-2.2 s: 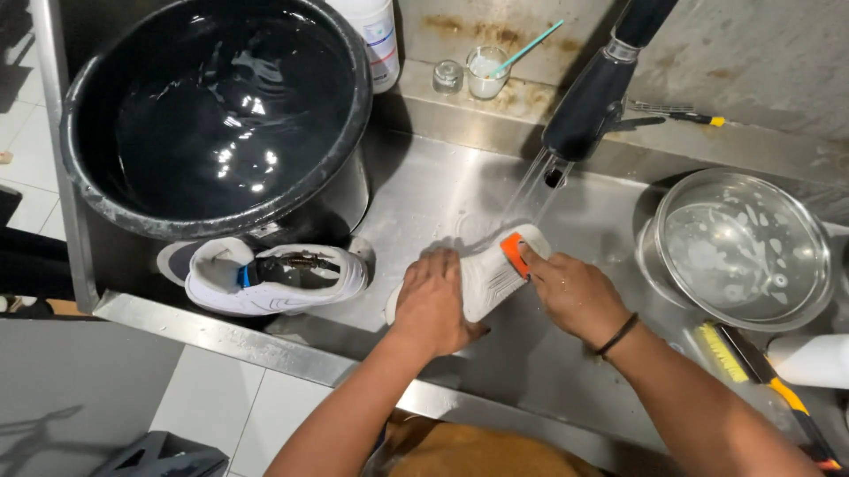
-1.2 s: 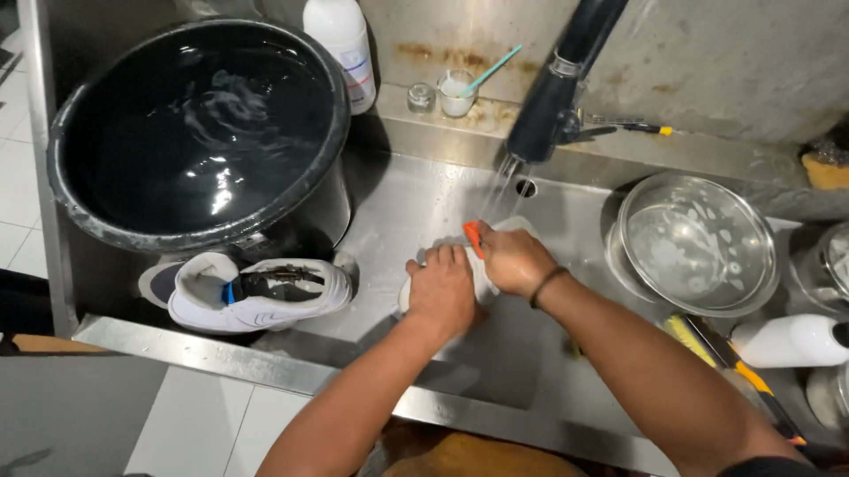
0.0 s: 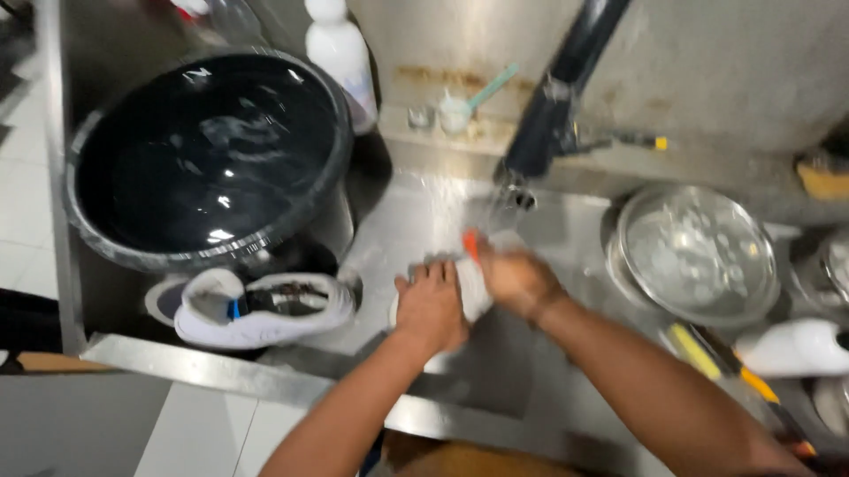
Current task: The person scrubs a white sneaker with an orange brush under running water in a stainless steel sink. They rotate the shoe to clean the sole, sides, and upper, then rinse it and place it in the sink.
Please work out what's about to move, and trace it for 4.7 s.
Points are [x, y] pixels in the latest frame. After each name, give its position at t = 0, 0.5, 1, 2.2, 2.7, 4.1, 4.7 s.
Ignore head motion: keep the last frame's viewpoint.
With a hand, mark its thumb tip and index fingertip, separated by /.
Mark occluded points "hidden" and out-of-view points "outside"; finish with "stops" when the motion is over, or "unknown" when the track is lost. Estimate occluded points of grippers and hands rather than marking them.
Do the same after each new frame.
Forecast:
white sneaker: [463, 284] [451, 288] [454, 286] [443, 271] [441, 276] [432, 271] [439, 272]
orange scrub brush: [479, 252] [494, 275] [486, 229] [470, 251] [487, 292] [492, 259] [492, 246]
left hand: [465, 331]/[445, 270] [460, 334]/[437, 275] [451, 331]/[432, 274] [449, 310]/[431, 252] [440, 313]/[422, 256] [433, 305]/[410, 263] [447, 311]/[424, 255]
right hand: [479, 265]/[470, 239] [500, 282]/[489, 257] [488, 234]/[484, 229] [478, 268]/[469, 249] [499, 293]/[480, 265] [496, 269]/[500, 283] [495, 257]/[491, 245]

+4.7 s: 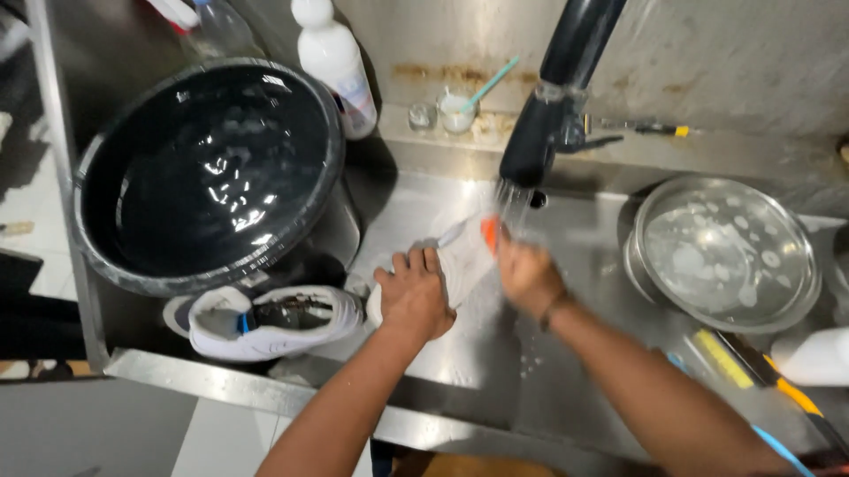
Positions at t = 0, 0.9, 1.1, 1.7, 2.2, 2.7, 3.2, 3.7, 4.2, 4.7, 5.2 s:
white sneaker: [442, 272] [455, 276] [458, 276] [470, 275] [466, 272] [477, 269] [469, 269] [450, 288] [440, 273] [438, 286] [433, 289]
orange scrub brush: [497, 242] [470, 247] [473, 260] [479, 258] [476, 262] [565, 315] [556, 313] [563, 307] [490, 248] [508, 238] [480, 258]
left hand: [451, 312]/[426, 255] [472, 315]/[438, 254] [473, 316]/[441, 256] [486, 316]/[452, 256] [479, 320]/[450, 258] [502, 304]/[457, 244] [442, 310]/[419, 263] [437, 313]/[429, 270] [418, 317]/[408, 280] [415, 327]/[402, 292] [403, 348]/[390, 305]
right hand: [500, 254]/[496, 241] [477, 267]/[470, 235] [475, 273]/[473, 246] [481, 272]/[480, 246] [472, 267]/[477, 269] [570, 326]/[580, 287] [572, 334]/[570, 316] [566, 282]/[573, 320] [507, 256]/[515, 263] [500, 241]/[514, 256] [495, 248]/[497, 260]

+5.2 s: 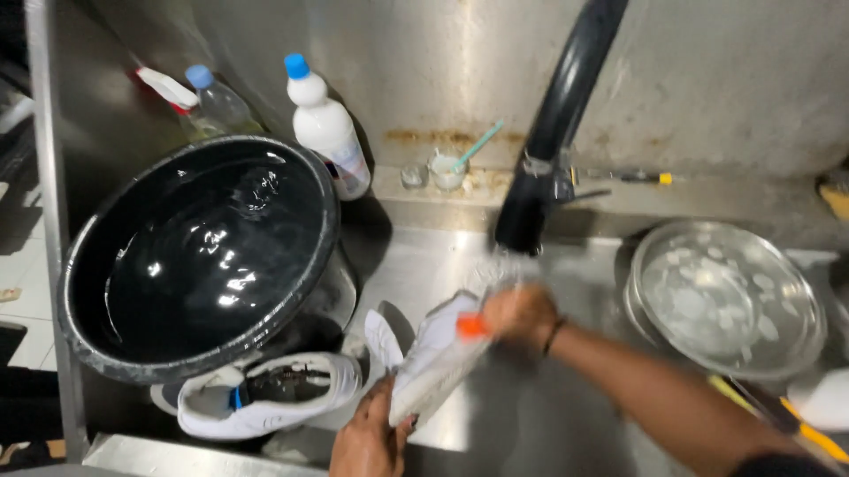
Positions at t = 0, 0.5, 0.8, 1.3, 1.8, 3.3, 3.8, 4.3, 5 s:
white sneaker: [435, 360] [437, 368] [439, 360] [442, 362] [454, 363] [460, 342] stops
orange scrub brush: [482, 323] [484, 341] [485, 318] [489, 322] [516, 317] [533, 332] [502, 294] [499, 348] [509, 290]
left hand: [407, 428]/[391, 381] [416, 428]/[395, 377] [413, 428]/[396, 373] [422, 431]/[400, 377] [433, 420]/[410, 379] [453, 414]/[437, 347] [455, 398]/[439, 348] [454, 400]/[437, 347] [458, 397]/[443, 343]
right hand: [496, 313]/[499, 326] [491, 307]/[502, 323] [498, 313]/[500, 323] [505, 313]/[516, 327] [504, 311]/[531, 315] [539, 342]/[533, 329] [513, 319]/[509, 309] [505, 344]/[500, 334] [503, 311]/[502, 314]

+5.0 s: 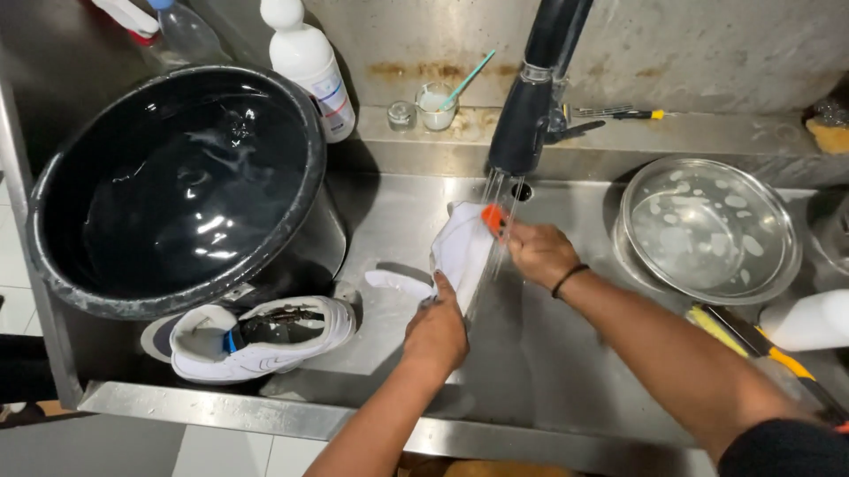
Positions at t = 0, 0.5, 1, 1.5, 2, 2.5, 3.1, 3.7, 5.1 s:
white sneaker: [455, 272] [464, 270] [422, 277] [418, 275] [426, 267] [431, 260] [431, 261] [424, 285] [432, 295]
orange scrub brush: [501, 225] [495, 285] [503, 264] [454, 255] [536, 321] [537, 321] [533, 333] [491, 230] [477, 248]
left hand: [452, 329]/[437, 280] [455, 331]/[437, 276] [423, 325]/[404, 258] [421, 311]/[406, 251] [447, 285]/[451, 264] [449, 270]/[448, 271] [443, 257]/[438, 259] [436, 315]/[412, 260] [441, 317]/[404, 280]
right hand: [496, 246]/[494, 251] [496, 286]/[485, 267] [511, 277]/[498, 247] [470, 278]/[455, 243] [553, 338]/[536, 304] [558, 340]/[537, 312] [553, 350]/[535, 329] [488, 214]/[502, 226] [491, 211]/[484, 216]

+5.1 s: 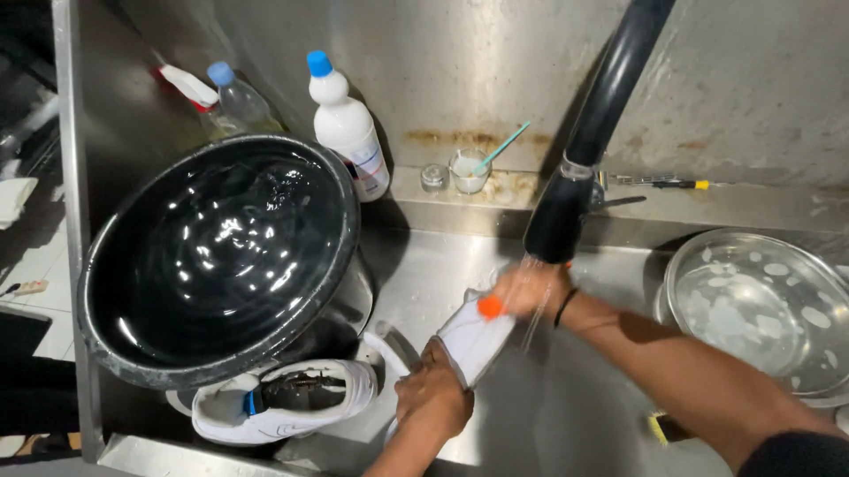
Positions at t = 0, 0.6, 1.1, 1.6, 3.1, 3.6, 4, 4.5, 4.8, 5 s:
white sneaker: [455, 358] [455, 346] [456, 343] [457, 356] [471, 302] [475, 307] [473, 309] [476, 309] [473, 308] [470, 306]
orange scrub brush: [503, 301] [507, 313] [516, 318] [518, 336] [556, 284] [572, 250] [559, 278] [584, 254] [571, 278] [570, 280]
left hand: [464, 384]/[426, 339] [468, 379]/[430, 331] [468, 379]/[426, 330] [471, 396]/[426, 338] [524, 315]/[498, 250] [528, 328]/[499, 259] [530, 327]/[504, 268] [530, 326]/[500, 263] [520, 322]/[516, 267] [511, 313]/[508, 260]
right hand: [518, 263]/[511, 269] [510, 296]/[521, 307] [518, 300]/[519, 317] [517, 328]/[518, 341] [548, 259]/[556, 254] [544, 277]/[574, 268] [554, 260]/[583, 265] [559, 272]/[589, 273] [559, 289]/[569, 281] [565, 267]/[575, 271]

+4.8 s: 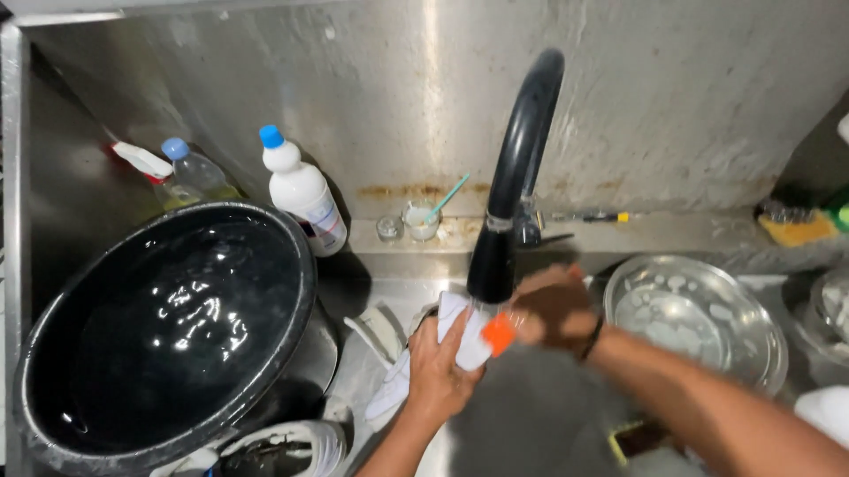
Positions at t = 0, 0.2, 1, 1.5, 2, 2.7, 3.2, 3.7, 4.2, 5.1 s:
white sneaker: [434, 354] [431, 352] [433, 344] [445, 328] [453, 322] [454, 327] [459, 326] [441, 316] [433, 318] [389, 354]
orange scrub brush: [523, 315] [521, 317] [518, 293] [503, 340] [516, 294] [511, 316] [532, 305] [523, 301] [503, 336] [485, 334]
left hand: [480, 363]/[469, 310] [471, 354]/[461, 305] [475, 358]/[456, 311] [463, 352]/[442, 295] [475, 353]/[455, 297] [485, 356]/[458, 303] [484, 357]/[463, 301] [475, 351]/[443, 291] [474, 346]/[430, 290] [417, 398]/[358, 362]
right hand: [513, 327]/[521, 318] [515, 306]/[525, 309] [504, 296]/[532, 308] [466, 305]/[464, 285] [490, 311]/[525, 305] [500, 315]/[526, 313] [515, 303]/[544, 314] [501, 317]/[518, 314] [500, 312]/[521, 322] [493, 323]/[497, 328]

